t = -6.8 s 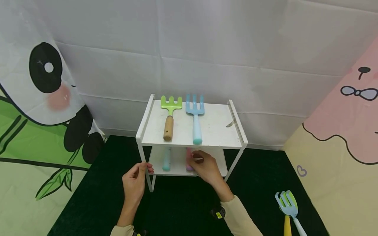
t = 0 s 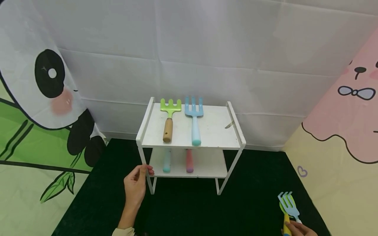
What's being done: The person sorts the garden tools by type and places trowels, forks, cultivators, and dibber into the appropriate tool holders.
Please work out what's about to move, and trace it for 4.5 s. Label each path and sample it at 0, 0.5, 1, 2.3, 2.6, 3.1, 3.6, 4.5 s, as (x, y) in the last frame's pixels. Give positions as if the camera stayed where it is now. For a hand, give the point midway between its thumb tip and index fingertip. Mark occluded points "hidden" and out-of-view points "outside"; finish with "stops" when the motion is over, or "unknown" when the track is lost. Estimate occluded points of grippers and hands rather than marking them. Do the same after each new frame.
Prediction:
green trowel with yellow handle: hidden hidden (274, 209) (261, 204) (259, 204) (254, 206) (246, 205) (230, 197)

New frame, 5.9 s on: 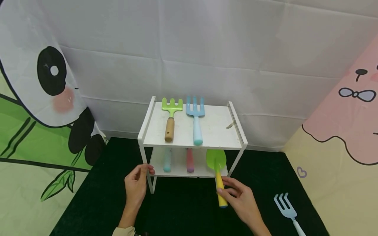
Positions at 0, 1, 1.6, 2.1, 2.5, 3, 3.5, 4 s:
green trowel with yellow handle: (218, 175) (212, 164) (211, 161) (208, 158) (207, 156) (208, 153) stops
right hand: (214, 182) (206, 170) (204, 165) (202, 160) (201, 159) (203, 156) stops

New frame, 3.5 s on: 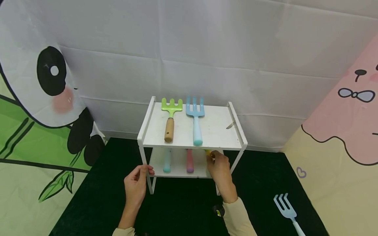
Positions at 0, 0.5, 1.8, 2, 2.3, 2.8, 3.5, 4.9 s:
right hand: (204, 155) (202, 154) (204, 171) (207, 174) (211, 177) (221, 180) (235, 185) (265, 203)

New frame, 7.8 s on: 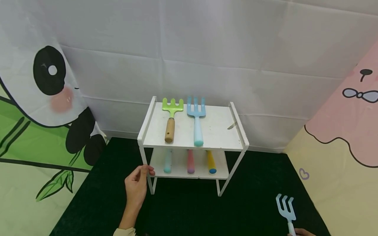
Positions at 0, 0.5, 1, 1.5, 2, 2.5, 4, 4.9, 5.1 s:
light blue cultivator with bent tines: hidden hidden (279, 208) (276, 201) (270, 193) (269, 191) (247, 178) (234, 151) (232, 148)

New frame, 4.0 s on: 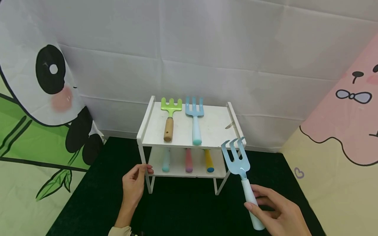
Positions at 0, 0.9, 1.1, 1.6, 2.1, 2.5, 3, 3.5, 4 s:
light blue cultivator with bent tines: (244, 176) (231, 150) (229, 147) (224, 143) (221, 135) (220, 127) (218, 120) (217, 118) (217, 117)
right hand: (241, 195) (230, 166) (229, 162) (222, 156) (218, 145) (216, 136) (213, 128) stops

